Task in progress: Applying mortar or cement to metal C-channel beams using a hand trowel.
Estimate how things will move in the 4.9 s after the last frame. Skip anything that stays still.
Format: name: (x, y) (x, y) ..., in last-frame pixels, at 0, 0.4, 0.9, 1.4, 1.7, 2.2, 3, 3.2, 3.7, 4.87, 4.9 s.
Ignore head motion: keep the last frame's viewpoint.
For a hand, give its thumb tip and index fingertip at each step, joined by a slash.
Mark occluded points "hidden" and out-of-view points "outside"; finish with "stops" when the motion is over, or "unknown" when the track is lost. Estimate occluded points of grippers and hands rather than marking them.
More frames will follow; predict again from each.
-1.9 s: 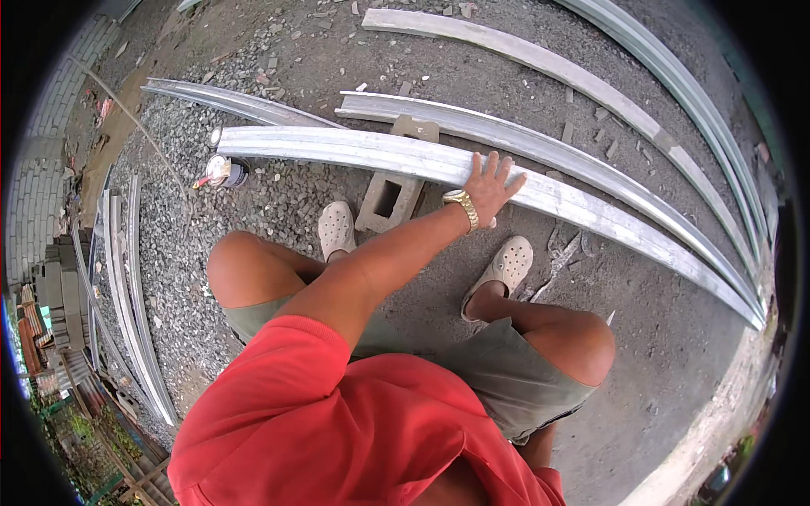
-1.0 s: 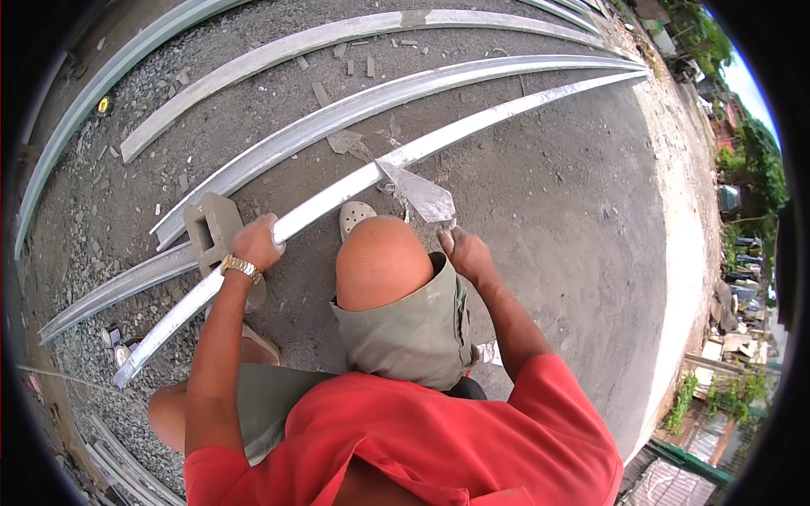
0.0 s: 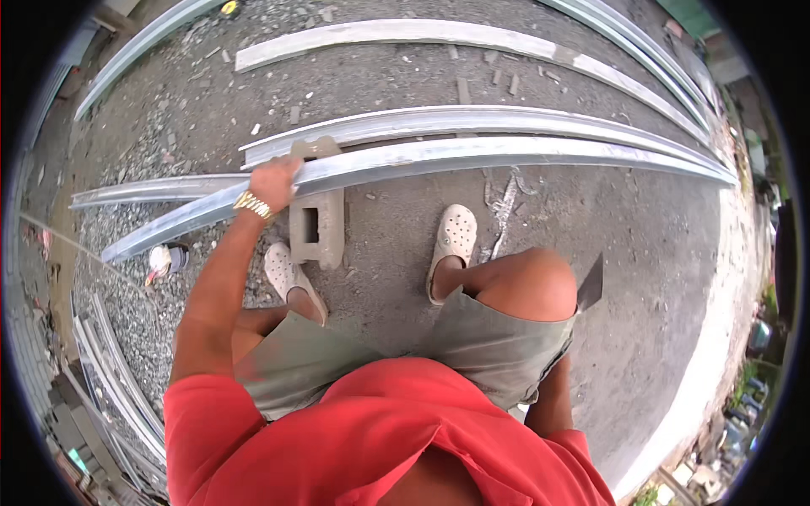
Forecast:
long silver metal C-channel beam: (411, 157) (471, 151) (499, 151) (513, 164) (491, 178) (434, 185) (421, 186) stops
pointed hand trowel: (590, 288) (585, 263) (575, 182) (608, 243) (609, 264) (561, 224) (510, 191) (531, 168) (498, 177) (426, 168) (397, 168)
left hand: (292, 188)/(298, 165) (238, 217)/(234, 178) (428, 186)/(422, 141) (445, 195)/(444, 157) (365, 226)/(371, 172) (311, 274)/(308, 217) (228, 174)/(214, 131) (233, 179)/(222, 134) (222, 185)/(212, 140) (210, 179)/(198, 135) (213, 175)/(200, 131)
right hand: (584, 347)/(572, 348) (558, 276)/(556, 284) (567, 223)/(575, 221) (585, 266)/(575, 272) (586, 284)/(575, 291) (549, 266)/(558, 262) (505, 228)/(515, 237) (522, 200)/(535, 210) (494, 219)/(512, 225) (435, 208)/(450, 217) (401, 211)/(424, 214)

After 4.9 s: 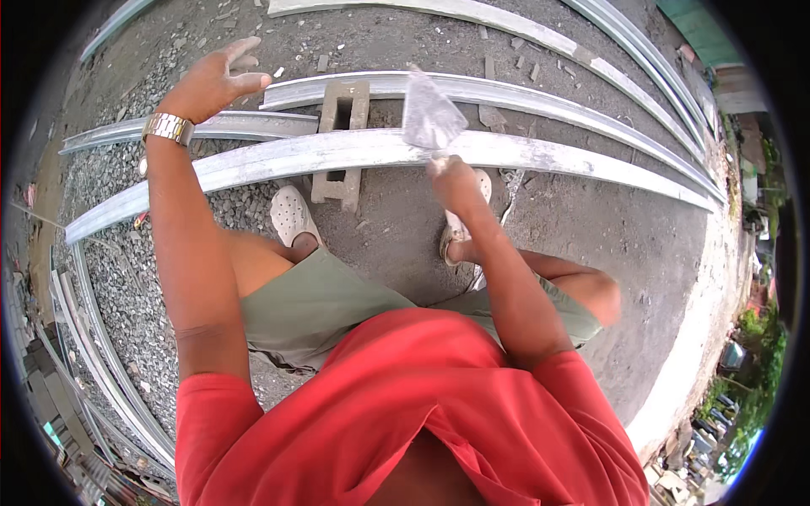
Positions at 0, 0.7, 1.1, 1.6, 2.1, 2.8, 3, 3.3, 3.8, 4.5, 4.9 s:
pointed hand trowel: (432, 123) (592, 173) (596, 169) (559, 158) (569, 160) (503, 129) (578, 163) (408, 128) (505, 132) (418, 117) (529, 133)
left hand: (266, 80)/(256, 39) (259, 101)/(253, 61) (281, 86)/(276, 48) (274, 90)/(270, 52) (254, 93)/(247, 54) (273, 97)/(269, 57) (265, 94)/(254, 56) (294, 78)/(289, 38) (280, 96)/(274, 55) (260, 88)/(254, 43) (265, 107)/(259, 66)
right hand: (431, 162)/(447, 171) (582, 185)/(577, 195) (574, 184)/(576, 197) (534, 180)/(540, 191) (546, 183)/(551, 195) (493, 164)/(502, 174) (565, 179)/(563, 192) (417, 171)/(433, 171) (495, 163)/(509, 173) (424, 173)/(442, 172) (517, 172)/(530, 179)

